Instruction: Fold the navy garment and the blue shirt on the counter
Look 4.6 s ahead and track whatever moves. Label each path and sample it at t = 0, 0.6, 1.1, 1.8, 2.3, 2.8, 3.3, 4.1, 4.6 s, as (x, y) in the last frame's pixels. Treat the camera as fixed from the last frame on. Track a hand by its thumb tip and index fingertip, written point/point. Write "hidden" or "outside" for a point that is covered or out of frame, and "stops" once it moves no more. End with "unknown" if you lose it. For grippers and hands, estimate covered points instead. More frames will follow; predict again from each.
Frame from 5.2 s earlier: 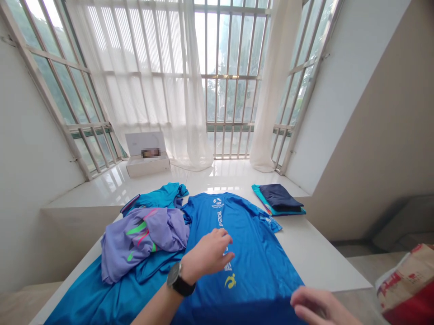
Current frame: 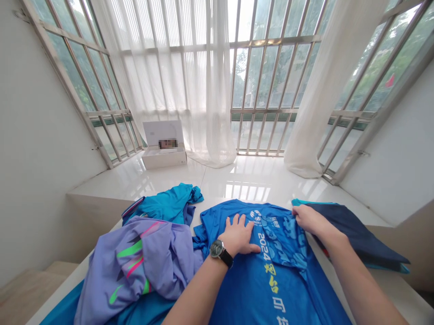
blue printed T-shirt: (268, 275) (266, 279) (257, 283) (252, 282) (251, 287) (258, 283) (260, 270) stops
right hand: (300, 217)/(293, 219) (296, 210)/(289, 207) (253, 217)/(249, 215) (214, 216)/(214, 216) (213, 208)/(211, 218) (219, 227)/(218, 222) (239, 236)/(239, 228) (246, 216)/(246, 218) (251, 209)/(250, 210)

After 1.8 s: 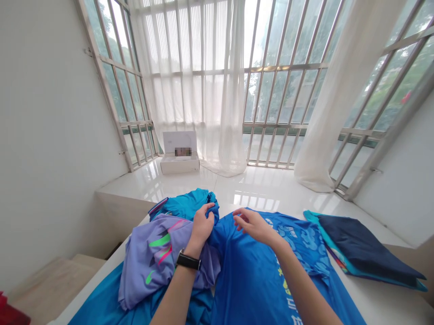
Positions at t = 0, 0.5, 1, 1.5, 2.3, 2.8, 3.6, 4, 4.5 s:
blue printed T-shirt: (268, 280) (269, 281) (274, 281) (274, 272) stops
left hand: (210, 211)/(214, 203) (241, 231)/(233, 203) (227, 228)/(232, 214) (233, 223)/(232, 225) (233, 218)/(233, 216) (230, 218)/(229, 215) (230, 218)/(228, 214) (230, 217)/(229, 216) (227, 214)/(227, 214)
right hand: (233, 217)/(232, 218) (233, 210)/(229, 219) (238, 227)/(236, 223) (255, 238)/(254, 231) (259, 222)/(259, 224) (264, 216)/(262, 217) (258, 216)/(259, 214) (247, 224)/(248, 219) (251, 214)/(251, 216)

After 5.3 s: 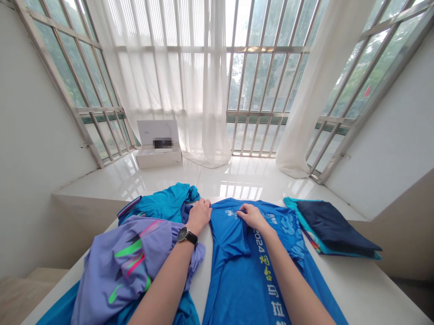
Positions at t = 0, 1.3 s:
blue printed T-shirt: (258, 266) (259, 282)
left hand: (211, 209)/(210, 207) (248, 238)/(241, 220)
right hand: (238, 212)/(239, 213) (265, 239)/(268, 224)

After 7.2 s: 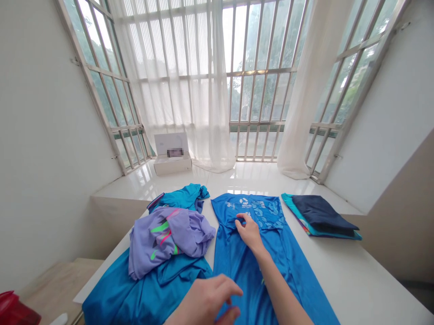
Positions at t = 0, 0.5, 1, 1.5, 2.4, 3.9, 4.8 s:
blue printed T-shirt: (258, 264) (254, 256) (253, 252) (252, 251) (253, 252) (247, 257) (250, 249)
right hand: (237, 220)/(235, 216) (241, 225)/(239, 224) (242, 224)/(240, 226) (245, 223)/(242, 224) (244, 225)/(242, 225) (268, 253)/(280, 240) (273, 205)/(272, 200)

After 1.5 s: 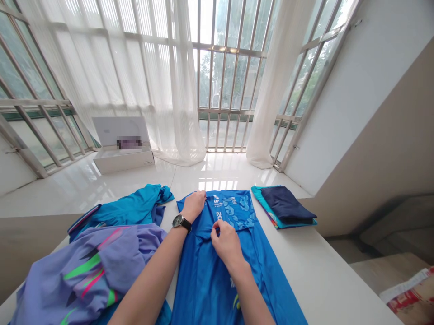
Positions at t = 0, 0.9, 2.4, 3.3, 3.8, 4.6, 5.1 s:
blue printed T-shirt: (222, 260) (224, 260) (217, 268) (221, 254) (222, 255) (221, 254) (223, 261)
left hand: (204, 197)/(205, 198) (184, 204)/(183, 205) (223, 219)/(218, 206) (227, 212)/(221, 200) (222, 211)/(215, 200) (202, 202)/(202, 202) (237, 214)/(231, 210)
right hand: (215, 229)/(212, 230) (214, 231)/(212, 231) (239, 262)/(251, 240) (243, 200)/(242, 194) (234, 205)/(237, 196) (237, 203)/(234, 198) (263, 229)/(257, 220)

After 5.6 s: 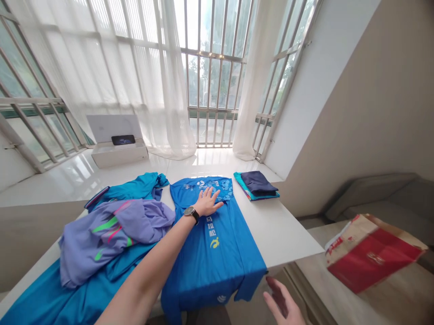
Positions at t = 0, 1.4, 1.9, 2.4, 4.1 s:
left hand: (223, 203)/(220, 191) (277, 302)/(269, 286) unknown

